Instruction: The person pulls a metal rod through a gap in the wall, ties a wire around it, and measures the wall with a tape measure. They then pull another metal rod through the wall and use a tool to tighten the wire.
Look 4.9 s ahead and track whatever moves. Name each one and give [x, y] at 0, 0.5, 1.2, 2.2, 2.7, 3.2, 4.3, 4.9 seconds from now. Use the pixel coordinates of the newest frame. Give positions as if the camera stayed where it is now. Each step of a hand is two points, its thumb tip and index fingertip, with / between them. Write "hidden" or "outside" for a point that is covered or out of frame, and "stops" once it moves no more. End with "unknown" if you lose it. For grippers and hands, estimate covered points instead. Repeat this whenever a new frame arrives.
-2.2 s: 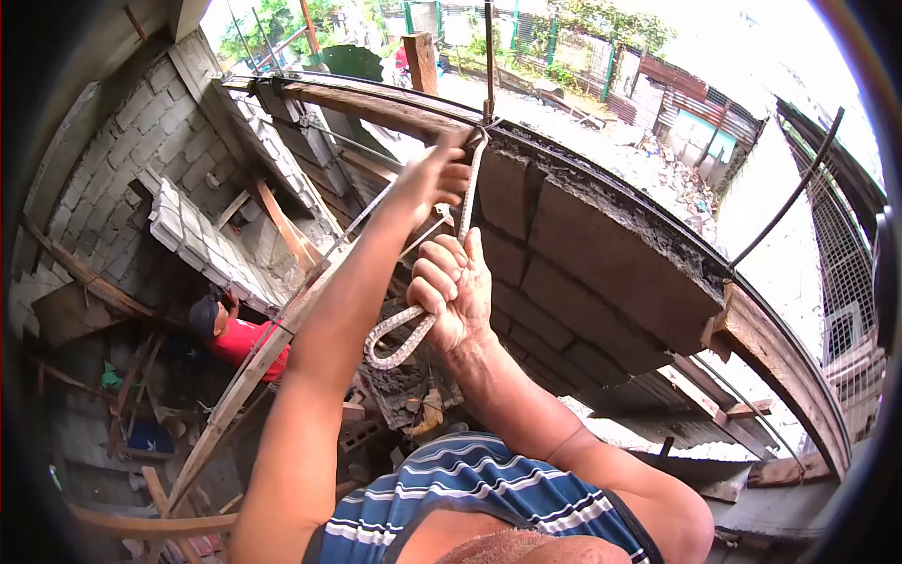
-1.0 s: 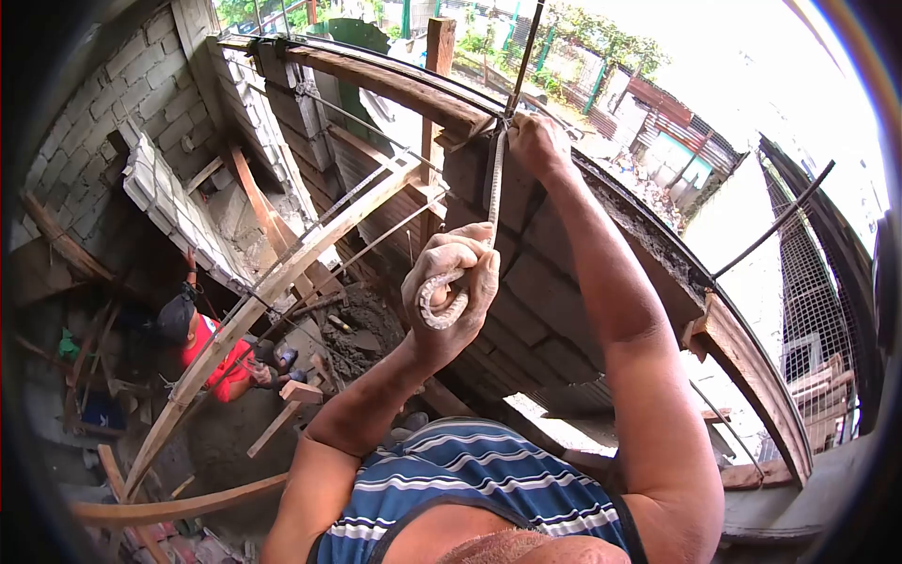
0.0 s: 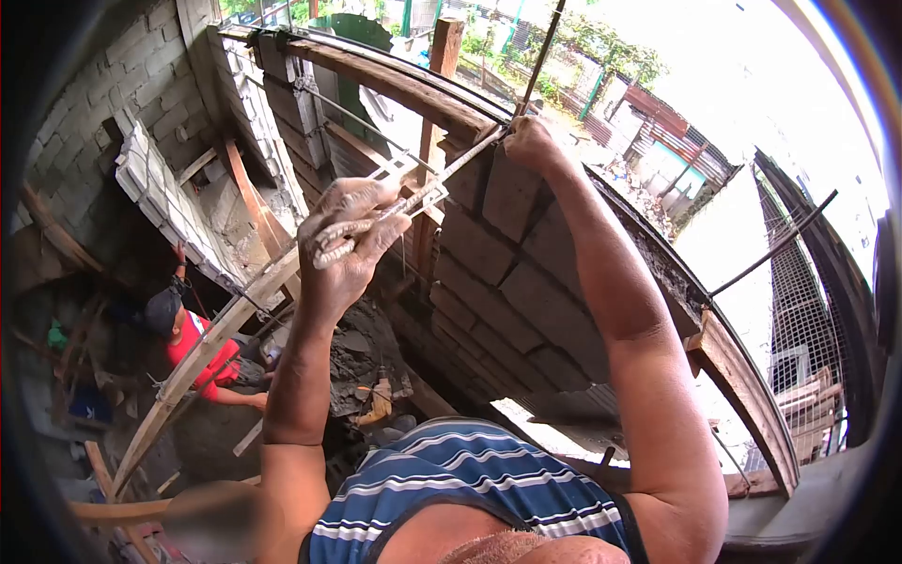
rebar tying hook with looped handle: [411, 200] [427, 238] [414, 249] [409, 201] [399, 206] [380, 94] [457, 231] [464, 211]
left hand: [397, 210]/[389, 188] [443, 272]/[434, 256] [380, 337]/[436, 264] [386, 261]/[417, 223] [390, 235]/[400, 219] [368, 118]/[370, 115] [446, 272]/[446, 214] [457, 262]/[447, 225]
right hand: [516, 135]/[517, 133] [516, 132]/[517, 132] [515, 135]/[519, 135] [520, 134]/[522, 137] [526, 138]/[524, 133] [540, 141]/[539, 130] [575, 98]/[569, 107] [507, 144]/[488, 163]

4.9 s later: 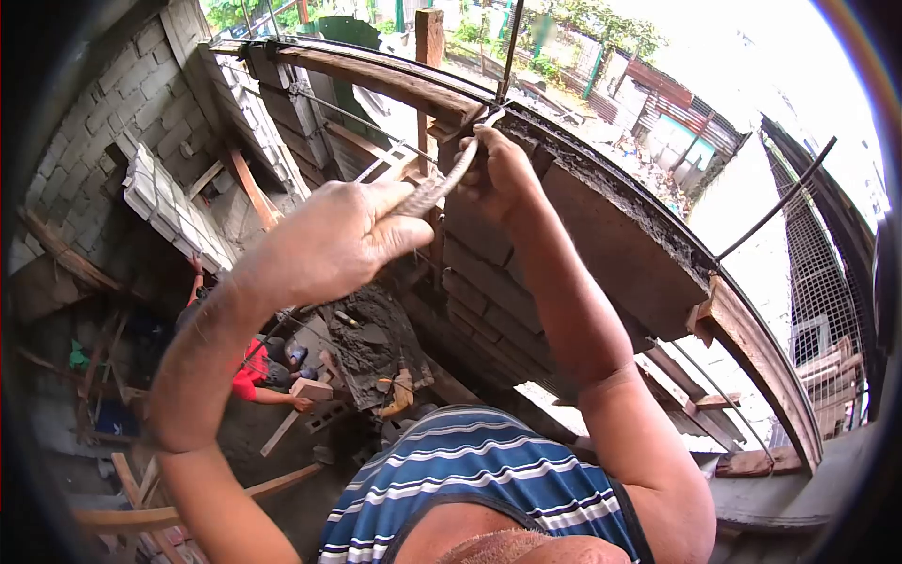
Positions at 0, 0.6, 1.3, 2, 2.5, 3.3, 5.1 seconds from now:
rebar tying hook with looped handle: [440, 188] [540, 139] [475, 224] [447, 218] [391, 183] [428, 205] [562, 133]
left hand: [424, 232]/[418, 201] [603, 199]/[584, 195] [472, 336]/[490, 325] [430, 263]/[440, 263] [373, 250]/[370, 257] [424, 276]/[423, 277] [474, 86]/[474, 89]
right hand: [483, 121]/[466, 141] [522, 118]/[515, 134] [463, 169]/[465, 190] [457, 150]/[451, 178] [472, 196]/[461, 231] [442, 220]/[442, 235] [574, 139]/[575, 117]

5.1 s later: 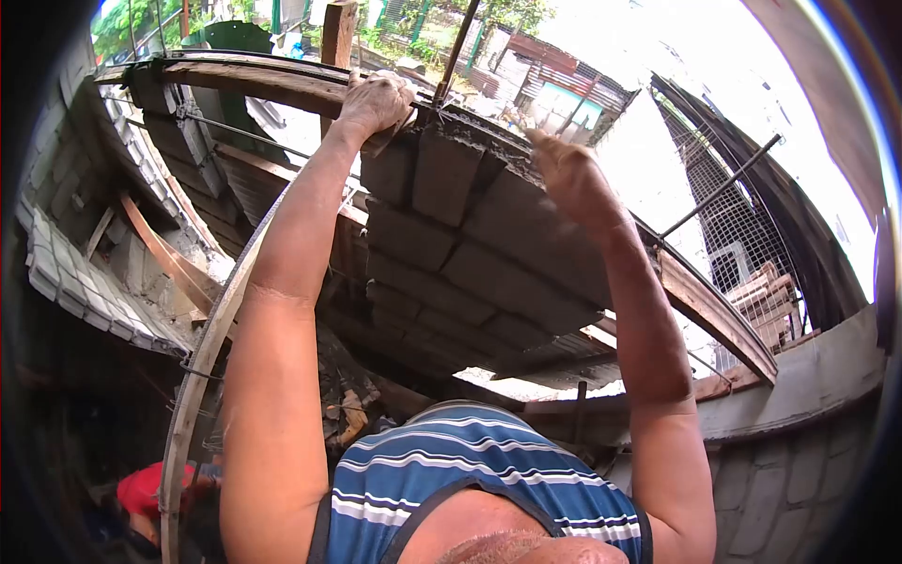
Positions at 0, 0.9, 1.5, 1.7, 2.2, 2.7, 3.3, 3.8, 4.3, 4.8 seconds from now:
rebar tying hook with looped handle: [527, 142] [532, 183] [534, 189] [537, 194] [486, 250] [447, 253] [407, 231] [392, 232] [350, 268] [271, 451]
left hand: [405, 89]/[401, 91] [403, 87]/[401, 89] [403, 87]/[400, 88] [403, 87]/[402, 88] [405, 91]/[402, 88] [406, 86]/[398, 74] [388, 311]/[397, 324] [357, 306]/[337, 294] [407, 345]/[392, 357] [302, 484]/[302, 484]
right hand: [542, 150]/[538, 125] [561, 214]/[551, 183] [558, 219]/[547, 190] [557, 224]/[548, 192] [470, 266]/[480, 286] [439, 260]/[439, 292] [401, 227]/[399, 260] [400, 183]/[406, 217] [353, 310]/[381, 311] [375, 324]/[391, 329]

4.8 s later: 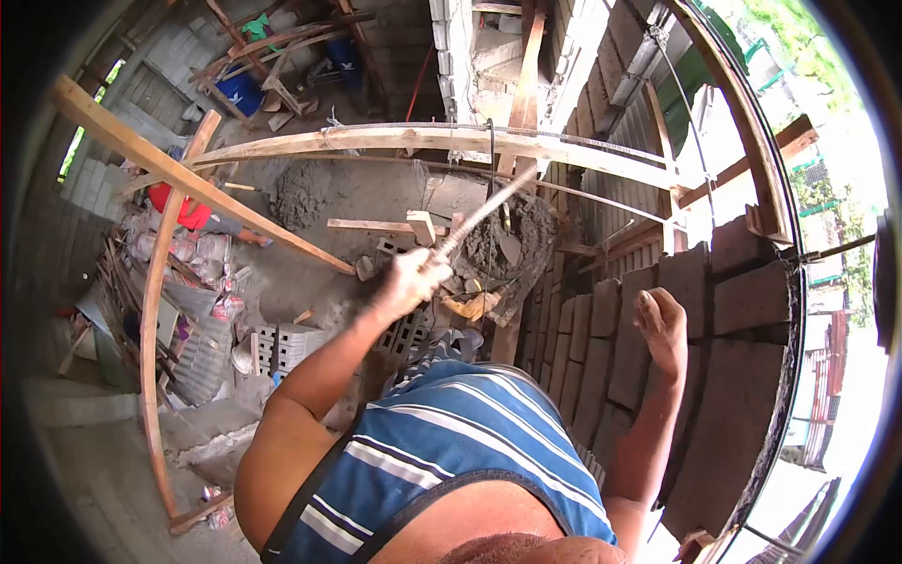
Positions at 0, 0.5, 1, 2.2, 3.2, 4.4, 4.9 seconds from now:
rebar tying hook with looped handle: [469, 223] [316, 89] [332, 90] [345, 101] hidden hidden hidden
left hand: [444, 261]/[442, 261] [319, 93]/[317, 97] [326, 85]/[326, 84] [336, 92]/[336, 89] [340, 100]/[334, 98] [341, 114]/[335, 105] [344, 111]/[332, 106]
right hand: [645, 289]/[639, 306] [636, 313]/[630, 328] [602, 384]/[602, 393] [588, 390]/[591, 397] [597, 401]/[594, 407] [738, 540]/[740, 541] [733, 544]/[733, 551]

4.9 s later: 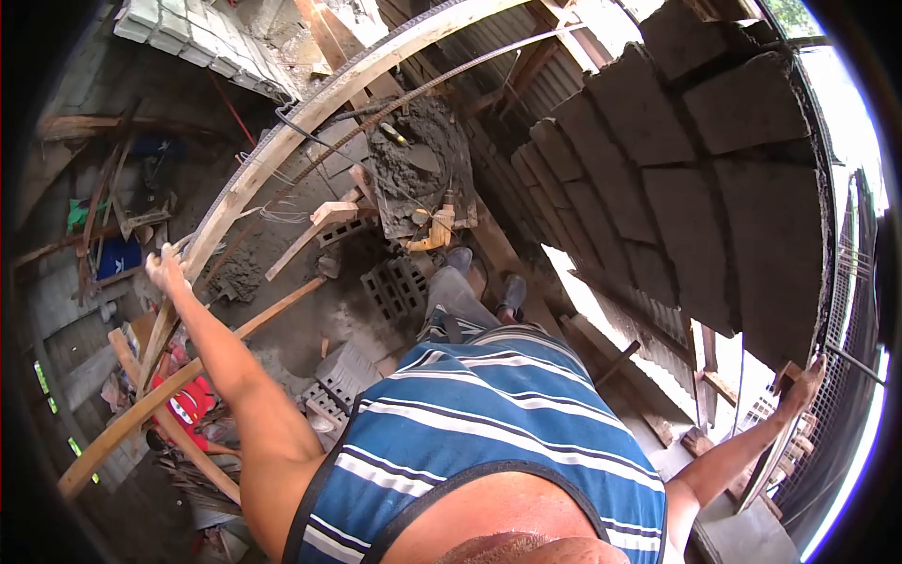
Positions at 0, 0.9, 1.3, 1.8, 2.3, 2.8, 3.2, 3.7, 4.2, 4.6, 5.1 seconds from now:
orange and black tape measure: hidden hidden hidden hidden [398, 251] [413, 252] [511, 266] [619, 334] [781, 458] [758, 495] [731, 516]
left hand: [169, 240]/[159, 246] [415, 223]/[410, 222] [419, 216]/[414, 203] [430, 218]/[428, 212] [419, 252]/[406, 253] [430, 263]/[420, 260] [523, 273]/[519, 257] [622, 345]/[621, 324] [770, 469]/[784, 443] [770, 490]/[769, 487] unknown
right hand: [821, 356]/[822, 353] [802, 369]/[805, 368] [827, 380]/[827, 375] [828, 393]/[827, 386] [832, 379]/[828, 361] [796, 402]/[822, 398] [780, 413]/[821, 394] [788, 415]/[822, 400] [744, 476]/[785, 467] [756, 493]/[770, 487] [717, 477]/[733, 470]

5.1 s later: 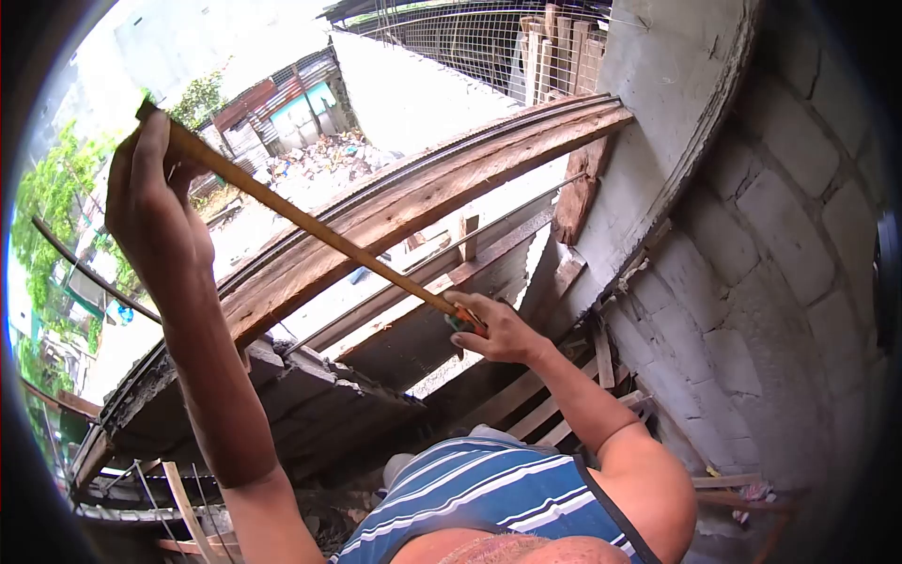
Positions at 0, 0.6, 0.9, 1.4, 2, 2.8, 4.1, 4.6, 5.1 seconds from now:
orange and black tape measure: [467, 319] [427, 312] [501, 301] [550, 231] [567, 212] [523, 234] [531, 226] [537, 223] [522, 231]
left hand: [159, 120]/[173, 115] outside/[331, 29] outside outside outside [546, 32]/[521, 20] [520, 139]/[517, 148] [524, 134]/[523, 145] [507, 158]/[502, 158]
right hand: [454, 336]/[447, 293] [429, 307]/[428, 273] [480, 297]/[479, 276] [514, 242]/[509, 229] [515, 234]/[510, 224] [521, 227]/[510, 218] [518, 222]/[504, 217] [527, 225]/[513, 219] [524, 227]/[511, 222]

